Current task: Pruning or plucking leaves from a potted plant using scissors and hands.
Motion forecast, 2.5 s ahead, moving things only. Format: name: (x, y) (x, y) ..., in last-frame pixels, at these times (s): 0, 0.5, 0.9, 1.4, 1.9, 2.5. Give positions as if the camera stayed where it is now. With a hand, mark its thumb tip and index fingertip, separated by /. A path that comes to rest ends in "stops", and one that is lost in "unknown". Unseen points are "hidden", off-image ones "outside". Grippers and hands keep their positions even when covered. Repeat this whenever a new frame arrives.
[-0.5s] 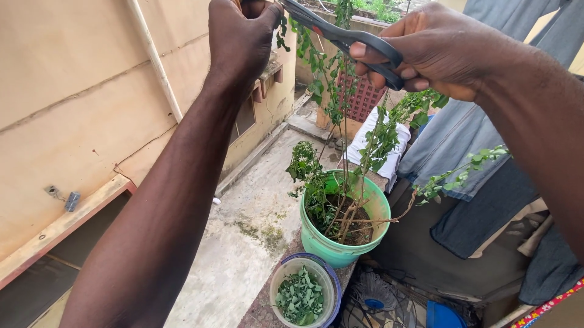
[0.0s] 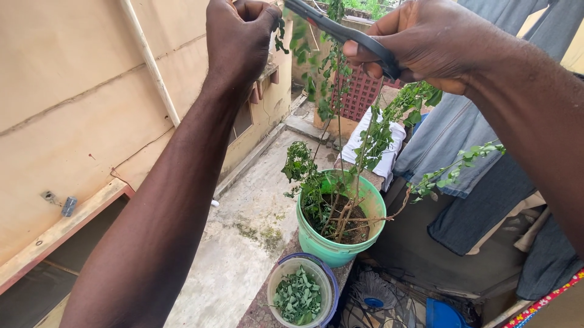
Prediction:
black-handled scissors: (327, 27) (353, 102) (372, 261) (390, 250) (468, 242) (426, 81)
small sprig of green leaves: (280, 37) (271, 154) hidden hidden hidden hidden
left hand: (275, 8)/(271, 26) (273, 132)/(268, 108) (304, 275)/(300, 263) (288, 219)/(283, 214) (247, 140)/(303, 132) (301, 49)/(295, 40)
right hand: (348, 57)/(356, 72) (399, 155)/(390, 154) (416, 296)/(409, 275) (417, 310)/(416, 285) (541, 303)/(453, 295) (453, 154)/(492, 110)

